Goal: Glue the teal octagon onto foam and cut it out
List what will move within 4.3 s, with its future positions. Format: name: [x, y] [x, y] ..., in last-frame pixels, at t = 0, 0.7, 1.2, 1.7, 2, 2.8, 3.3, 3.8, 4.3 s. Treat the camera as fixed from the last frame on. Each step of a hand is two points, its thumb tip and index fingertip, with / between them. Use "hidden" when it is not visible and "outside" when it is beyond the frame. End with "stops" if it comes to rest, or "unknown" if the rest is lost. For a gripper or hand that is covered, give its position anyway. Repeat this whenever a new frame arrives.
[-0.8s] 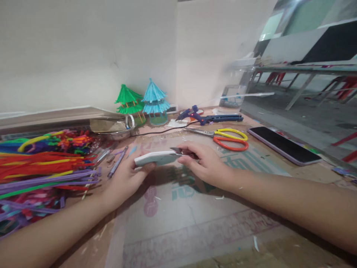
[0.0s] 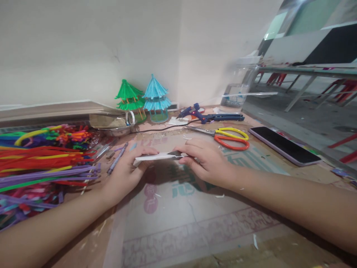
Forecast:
teal octagon on white foam: [158, 156] [158, 159] [158, 159] [158, 163] [159, 162] [162, 167] [157, 154] [156, 154] [159, 160]
small thread snips: [181, 154] [178, 156] [179, 157] [175, 162] [176, 162] [173, 167] [187, 142] [186, 144] [183, 148]
left hand: [152, 158]/[157, 157] [153, 158]/[158, 158] [154, 159]/[159, 160] [152, 163]/[160, 161] [153, 163]/[160, 161] [151, 166]/[163, 165] [156, 157]/[154, 148] [153, 156]/[153, 153] [152, 163]/[156, 159]
right hand: [179, 159]/[173, 154] [180, 158]/[174, 157] [177, 162]/[173, 156] [175, 168]/[171, 161] [177, 165]/[171, 161] [172, 172]/[168, 164] [178, 149]/[175, 141] [183, 148]/[174, 142] [181, 153]/[175, 145]

